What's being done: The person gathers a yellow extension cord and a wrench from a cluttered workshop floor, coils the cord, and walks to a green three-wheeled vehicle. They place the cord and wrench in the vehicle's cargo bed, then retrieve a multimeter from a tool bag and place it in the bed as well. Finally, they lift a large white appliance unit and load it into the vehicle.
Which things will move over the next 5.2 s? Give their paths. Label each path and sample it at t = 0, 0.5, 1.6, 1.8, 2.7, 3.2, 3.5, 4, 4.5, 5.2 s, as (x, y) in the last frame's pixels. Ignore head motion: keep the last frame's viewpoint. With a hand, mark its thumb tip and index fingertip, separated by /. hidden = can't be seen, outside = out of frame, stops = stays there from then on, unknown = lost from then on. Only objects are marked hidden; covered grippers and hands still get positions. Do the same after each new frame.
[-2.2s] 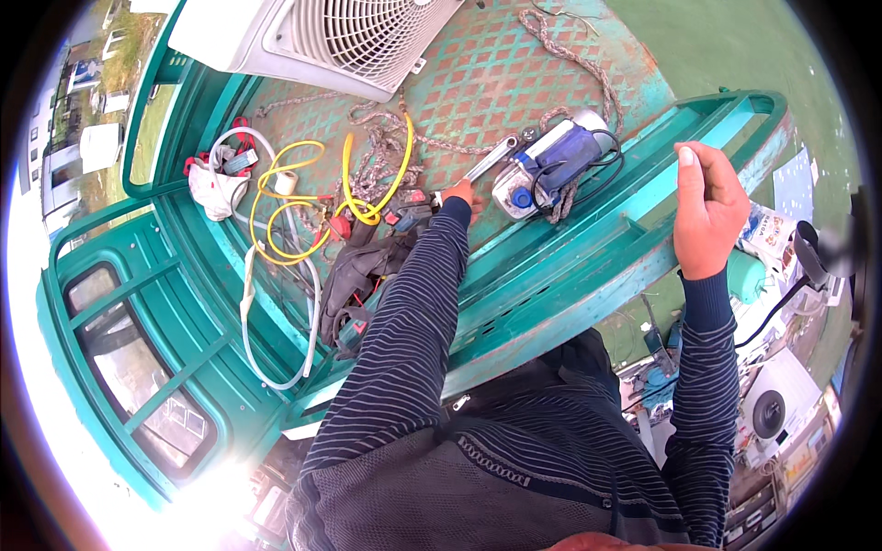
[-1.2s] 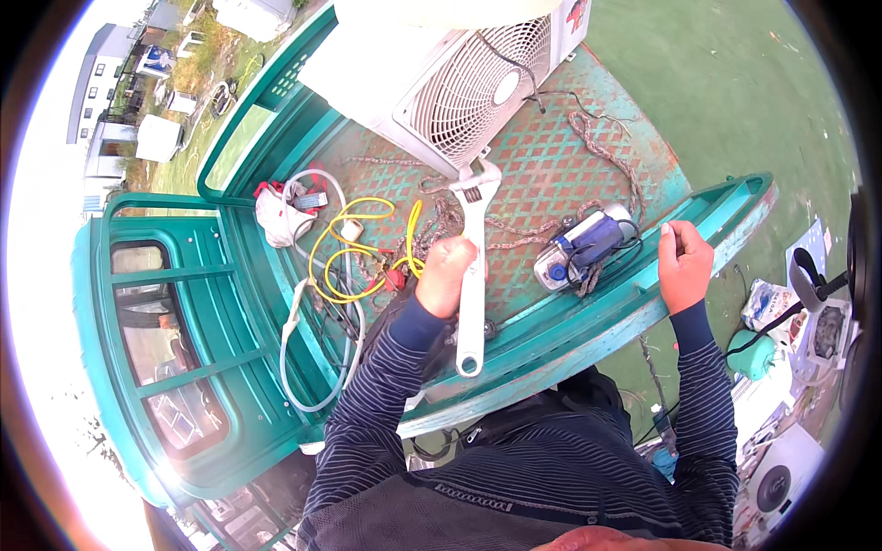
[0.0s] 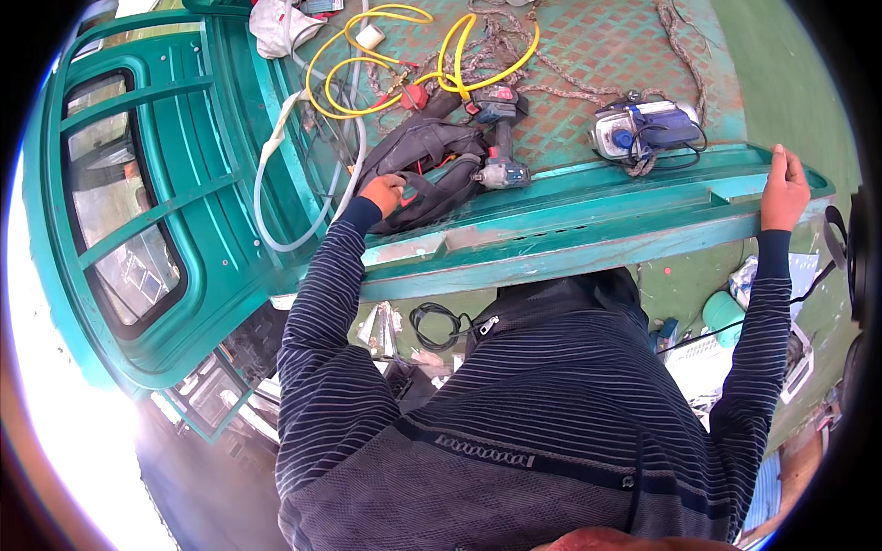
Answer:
dark gray tool bag: (425, 168) (425, 169) (390, 173) (389, 166) (398, 171) (388, 162) (395, 177) stops
teal plastic case: hidden hidden (374, 187) (361, 183) (477, 35) (548, 122) (543, 140) (519, 134) (509, 128) (509, 128)
left hand: (401, 190)/(400, 182) (399, 198)/(402, 170) (392, 249)/(383, 251) (392, 249)/(379, 254) (393, 254)/(376, 261) (328, 219)/(313, 227) (332, 236)/(317, 247) (330, 278)/(334, 278) stops
right hand: (777, 148)/(775, 149) (783, 146)/(783, 145) (456, 98)/(463, 91) (412, 171)/(405, 154) (491, 38)/(531, 30) (548, 129)/(575, 115) (579, 155)/(577, 125) (540, 128)/(534, 111) (427, 176)/(422, 172) (458, 188)/(464, 189)

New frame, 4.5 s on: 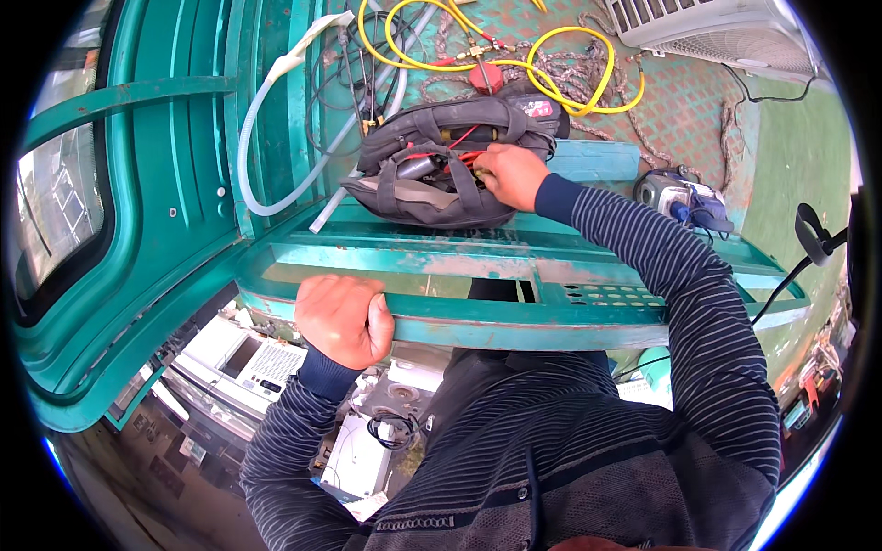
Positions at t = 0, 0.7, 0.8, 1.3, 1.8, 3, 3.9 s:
dark gray tool bag: (444, 165) (444, 165) (444, 165) (444, 165) (444, 165) (434, 150) (434, 159)
dark rusty wrench: hidden hidden hidden (534, 228) (661, 167) (595, 92) (595, 92)
left hand: (377, 295)/(375, 293) (379, 300)/(376, 294) (378, 300)/(376, 293) (380, 299)/(376, 291) (377, 298)/(376, 290) (455, 273)/(423, 275) (444, 283)/(415, 282)
right hand: (488, 176)/(482, 168) (487, 195)/(490, 197) (483, 198)/(490, 195) (553, 252)/(581, 262) (662, 185)/(667, 201) (452, 187)/(447, 180) (479, 180)/(477, 171)

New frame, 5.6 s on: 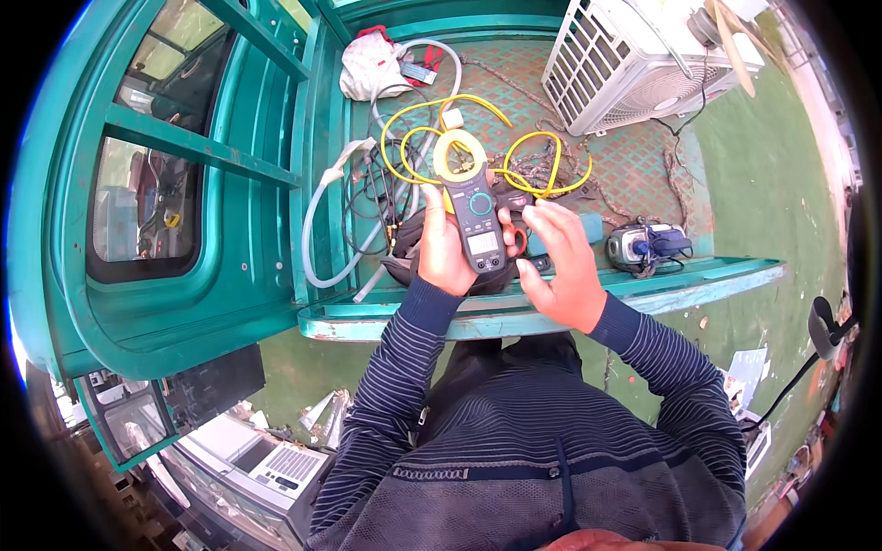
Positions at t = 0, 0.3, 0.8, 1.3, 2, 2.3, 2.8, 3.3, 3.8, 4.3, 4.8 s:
clamp multimeter with yellow jaws: (471, 204) (545, 211) (581, 220) (602, 234) (432, 201) (479, 220) (485, 234) stops
left hand: (425, 185)/(483, 172) (494, 177)/(553, 178) (549, 185)/(589, 195) (578, 200)/(605, 218) (440, 214)/(424, 191) (466, 238)/(468, 204) (486, 239)/(479, 213) (720, 436)/(742, 397) outside (759, 448)/(758, 441) (774, 321)/(770, 320)
right hand: (522, 267)/(519, 222) (563, 239)/(569, 207) (583, 239)/(602, 242) (595, 248)/(611, 267) (686, 249)/(687, 265) (691, 253)/(691, 267) (690, 255)/(690, 267) (683, 253)/(687, 269) (674, 250)/(679, 267) (666, 273)/(672, 282) (735, 346)/(734, 348)

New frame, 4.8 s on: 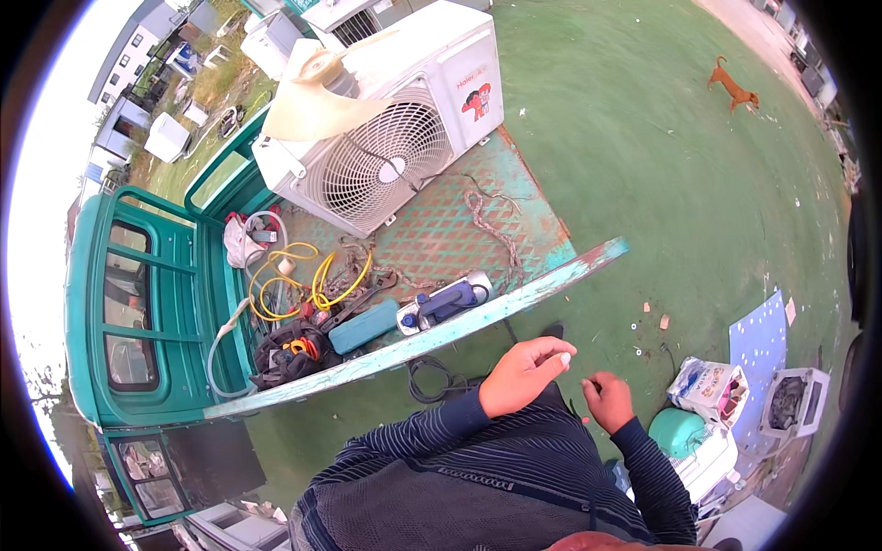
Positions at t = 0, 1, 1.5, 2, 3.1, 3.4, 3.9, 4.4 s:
white air conditioner unit: (386, 127) (386, 127) (386, 127) (386, 127) (386, 127) (396, 122) (410, 113) (420, 109)
left hand: (568, 357)/(576, 353) (594, 216)/(589, 217) (578, 225)/(574, 225) (552, 232)/(550, 234) (495, 45)/(506, 57) (494, 77)/(498, 79) (335, 211)/(338, 219) (281, 210)/(282, 218)
right hand: (586, 386)/(590, 387) (736, 342)/(735, 349) (715, 280)/(715, 286) (703, 186)/(704, 191) (488, 22)/(487, 36) (459, 23)/(453, 36) (463, 17)/(457, 32) (471, 14)/(469, 27)

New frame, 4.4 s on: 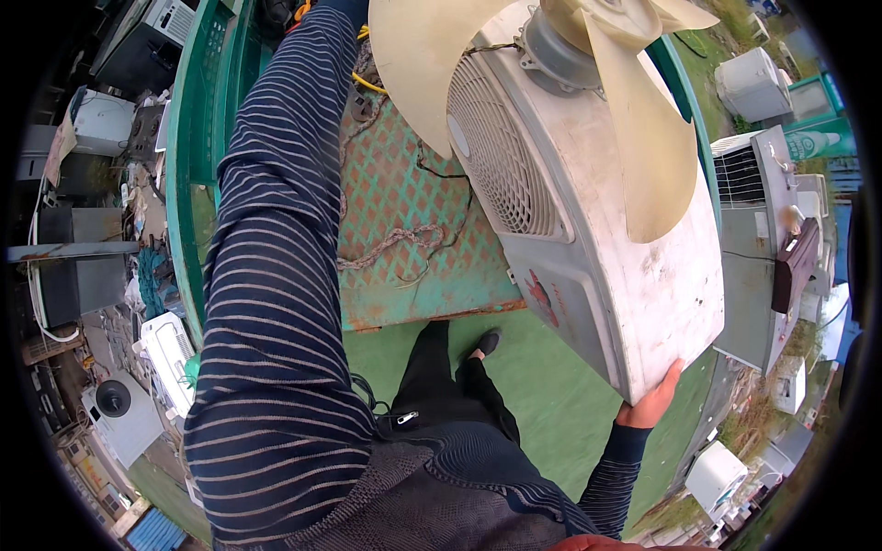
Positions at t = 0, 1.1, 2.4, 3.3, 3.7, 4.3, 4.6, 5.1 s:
white air conditioner unit: (586, 207) (523, 187) (537, 222) stops
beige fan blade with motor: (586, 34) (361, 103) (353, 106) stops
left hand: outside (216, 131)/(229, 123) (488, 336)/(478, 328) (603, 403)/(606, 398) (668, 349)/(686, 353) (645, 330)/(647, 314) (650, 314)/(654, 293) (717, 410)/(724, 395)
right hand: (680, 363)/(668, 342) (674, 331)/(652, 318) (541, 458)/(535, 460) (623, 420)/(620, 423) (619, 421)/(615, 426) (625, 401)/(622, 405) stops

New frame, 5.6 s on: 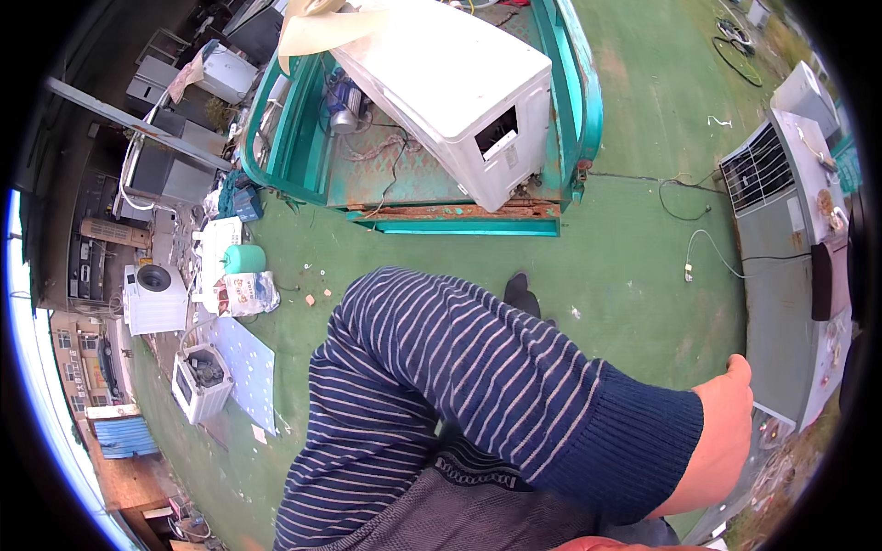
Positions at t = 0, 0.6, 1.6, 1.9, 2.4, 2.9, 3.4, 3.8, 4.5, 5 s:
left hand: (678, 472)/(695, 450) (702, 455)/(729, 413) (711, 451)/(768, 424) (709, 489)/(760, 473) unknown
right hand: (612, 398)/(610, 404) (609, 402)/(604, 408) (600, 384)/(596, 389) (593, 393)/(587, 398) (587, 400)/(584, 405) (585, 393)/(582, 399) (588, 382)/(586, 387) (589, 389)/(590, 394) (599, 382)/(601, 387) (600, 380)/(602, 384)

